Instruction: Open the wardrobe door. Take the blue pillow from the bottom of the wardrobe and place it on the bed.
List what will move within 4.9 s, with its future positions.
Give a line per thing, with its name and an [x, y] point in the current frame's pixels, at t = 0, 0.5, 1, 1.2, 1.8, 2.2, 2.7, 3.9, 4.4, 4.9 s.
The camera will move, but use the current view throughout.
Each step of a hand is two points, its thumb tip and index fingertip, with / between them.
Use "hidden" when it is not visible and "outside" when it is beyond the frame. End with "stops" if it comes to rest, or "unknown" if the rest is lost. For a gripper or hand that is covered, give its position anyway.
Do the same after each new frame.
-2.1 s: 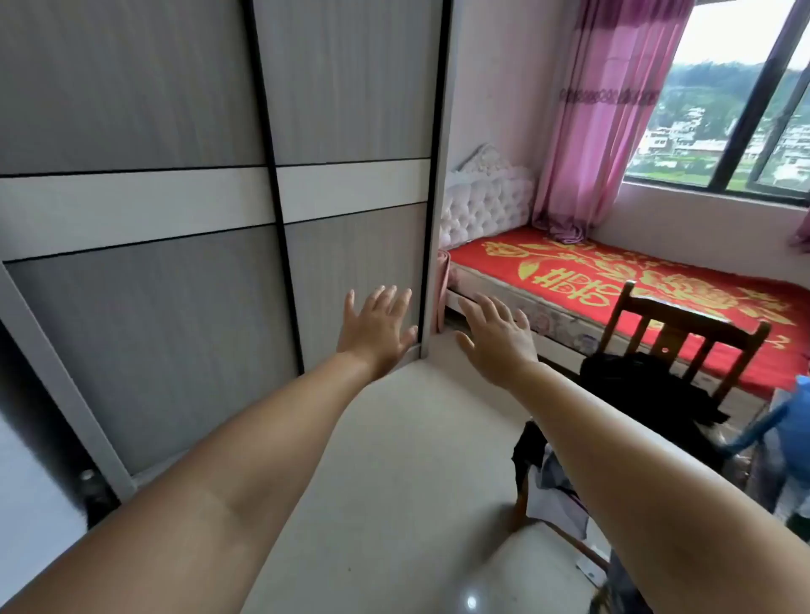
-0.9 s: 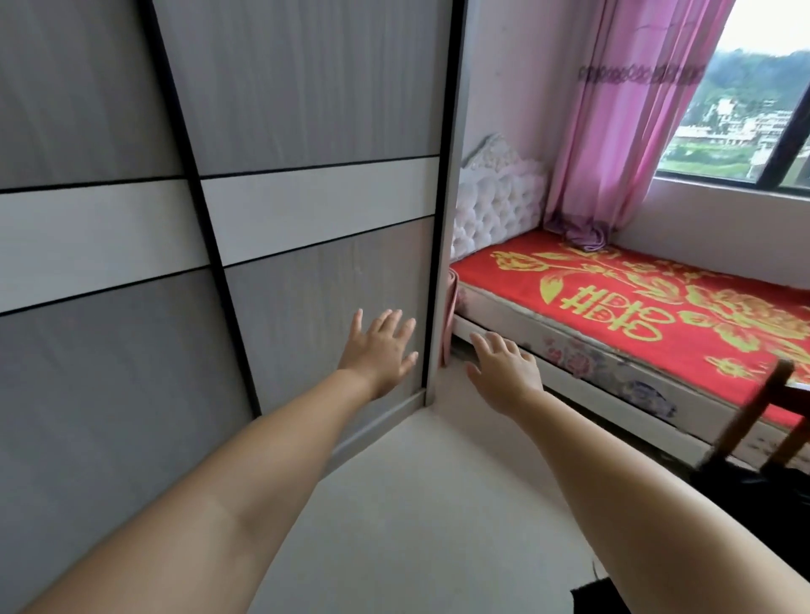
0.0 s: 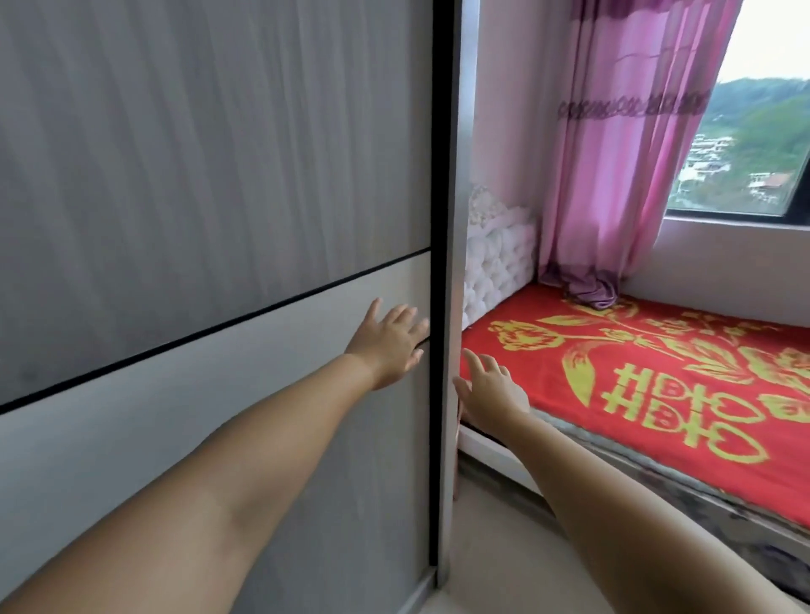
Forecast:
gray sliding wardrobe door with white stripe: [259, 373] [289, 325] [277, 344] [234, 362] outside outside hidden outside hidden hidden
blue pillow: hidden hidden hidden hidden [286, 506] [286, 506] [286, 506] [286, 506] [286, 506] [271, 524]
left hand: [420, 346]/[423, 313] [428, 292]/[443, 276] [423, 294]/[429, 281] [396, 308]/[404, 291] [247, 397]/[241, 377] [88, 491]/[87, 468] outside [293, 484]/[278, 468] [267, 484]/[251, 474] [235, 517]/[212, 493]
right hand: [455, 374]/[465, 347] [421, 321]/[440, 317] [415, 322]/[429, 321] [393, 336]/[407, 333] [259, 424]/[270, 422] [124, 511]/[157, 494] outside [344, 458]/[333, 438] [303, 458]/[301, 446] [272, 483]/[265, 459]

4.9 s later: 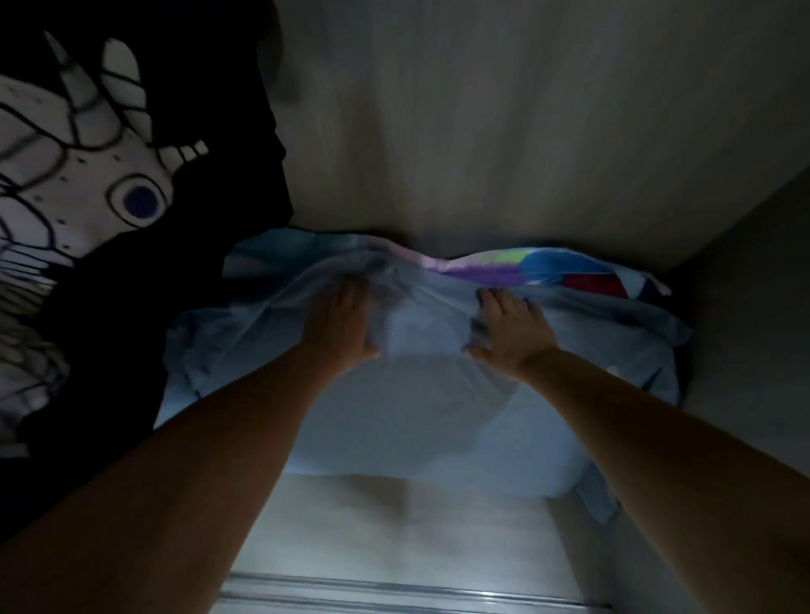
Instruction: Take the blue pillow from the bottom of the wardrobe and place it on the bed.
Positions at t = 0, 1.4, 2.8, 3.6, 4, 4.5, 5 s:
blue pillow: [424, 386] [472, 583] hidden hidden hidden hidden hidden
left hand: [376, 343]/[367, 274] [351, 437]/[364, 409] unknown
right hand: [462, 341]/[482, 283] outside/[527, 579] unknown

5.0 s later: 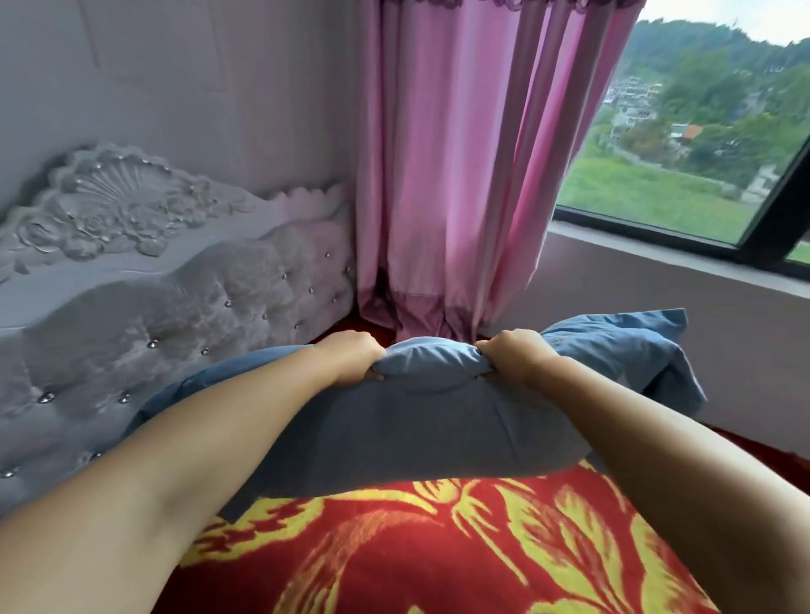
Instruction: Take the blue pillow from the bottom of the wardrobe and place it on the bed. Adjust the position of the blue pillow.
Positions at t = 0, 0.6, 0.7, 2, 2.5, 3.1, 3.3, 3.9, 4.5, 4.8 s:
blue pillow: [424, 415] [384, 369] [369, 355] [407, 304] [371, 303] [357, 340] [355, 356] [354, 359] [360, 347] [361, 341]
left hand: [381, 375]/[372, 369] [353, 335]/[355, 330] [342, 326]/[344, 323] [367, 298]/[352, 297] [341, 298]/[327, 299] [308, 324]/[299, 326] [336, 353]/[313, 349] [323, 359]/[322, 357] [331, 335]/[333, 340] [328, 333]/[331, 337]
right hand: [479, 367]/[485, 355] [430, 328]/[439, 316] [414, 317]/[422, 307] [418, 278]/[419, 271] [386, 279]/[389, 276] [347, 303]/[340, 298] [365, 331]/[355, 325] [383, 324]/[383, 327] [375, 326]/[367, 316] [372, 305]/[367, 308]

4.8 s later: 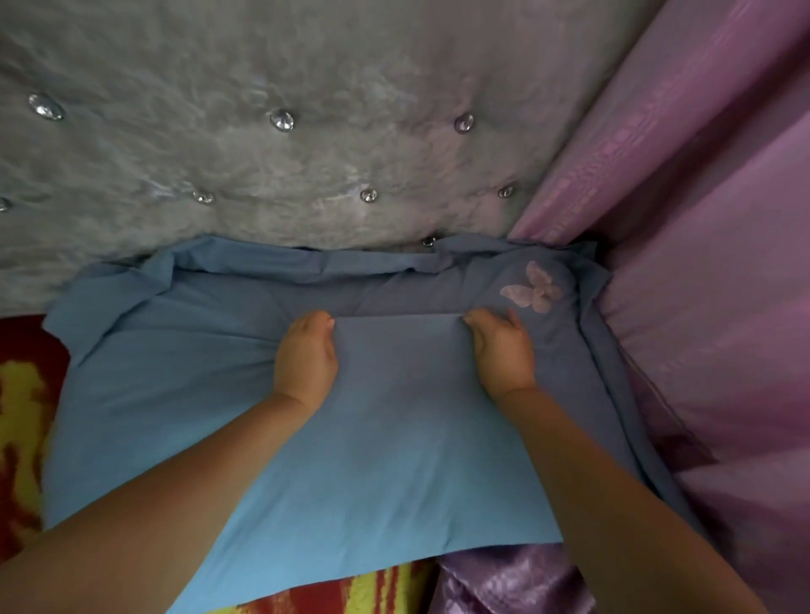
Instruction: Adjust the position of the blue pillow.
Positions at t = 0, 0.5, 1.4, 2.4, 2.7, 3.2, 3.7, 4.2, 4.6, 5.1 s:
blue pillow: [361, 405] [428, 414] [404, 412] [367, 415] stops
left hand: [317, 325]/[320, 335] [370, 305]/[373, 317] [299, 369]/[282, 333] unknown
right hand: [477, 325]/[463, 319] [520, 320]/[505, 317] [467, 351]/[482, 320] unknown

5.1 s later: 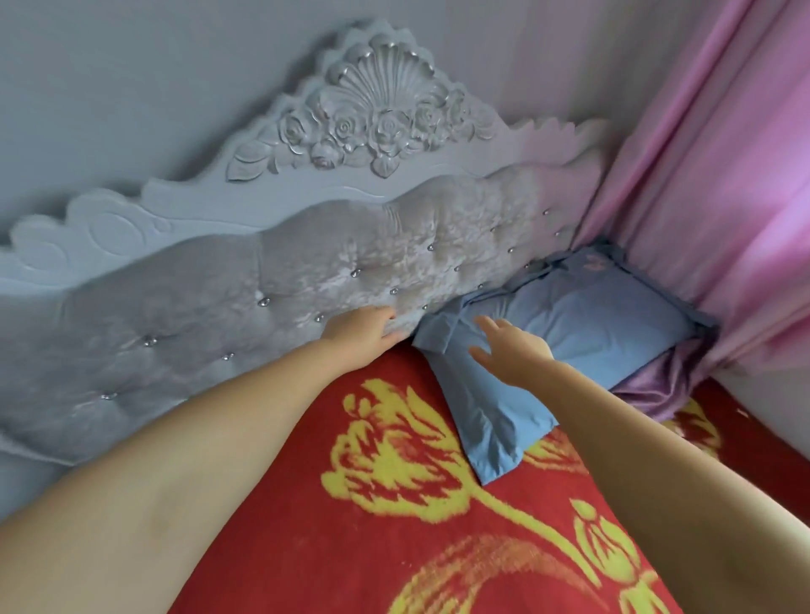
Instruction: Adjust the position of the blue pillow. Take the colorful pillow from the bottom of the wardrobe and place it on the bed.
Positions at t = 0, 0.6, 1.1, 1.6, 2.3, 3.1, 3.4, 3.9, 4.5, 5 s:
left hand: [400, 329]/[394, 312] [449, 386]/[437, 368] [342, 536]/[323, 497] outside unknown
right hand: [471, 343]/[476, 315] [531, 409]/[541, 370] [447, 523]/[443, 458] outside outside unknown

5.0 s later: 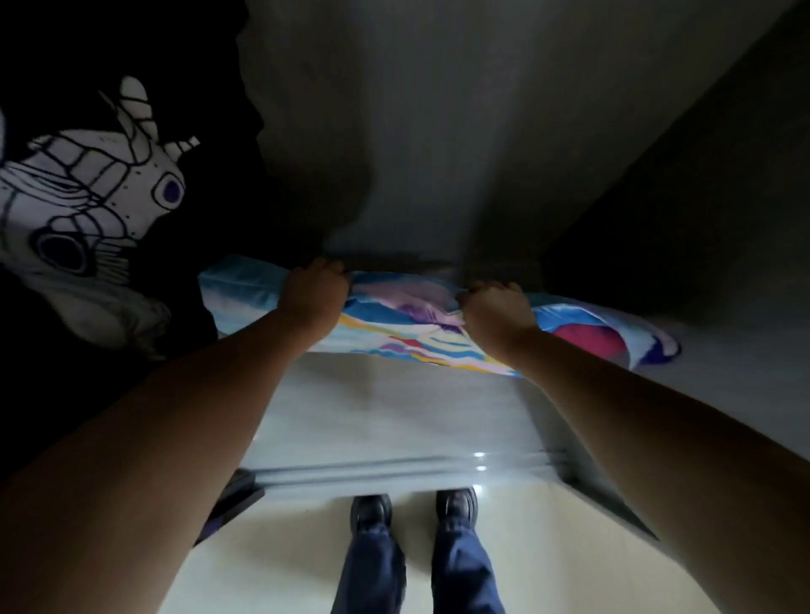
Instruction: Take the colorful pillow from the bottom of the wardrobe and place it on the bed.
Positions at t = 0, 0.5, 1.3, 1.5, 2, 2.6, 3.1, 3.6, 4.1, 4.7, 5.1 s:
colorful feather-patterned pillow: [411, 323] [483, 440] outside hidden hidden hidden outside outside outside outside outside
left hand: [342, 289]/[347, 275] [397, 384]/[420, 358] unknown
right hand: [468, 308]/[462, 304] [597, 490]/[589, 475] unknown

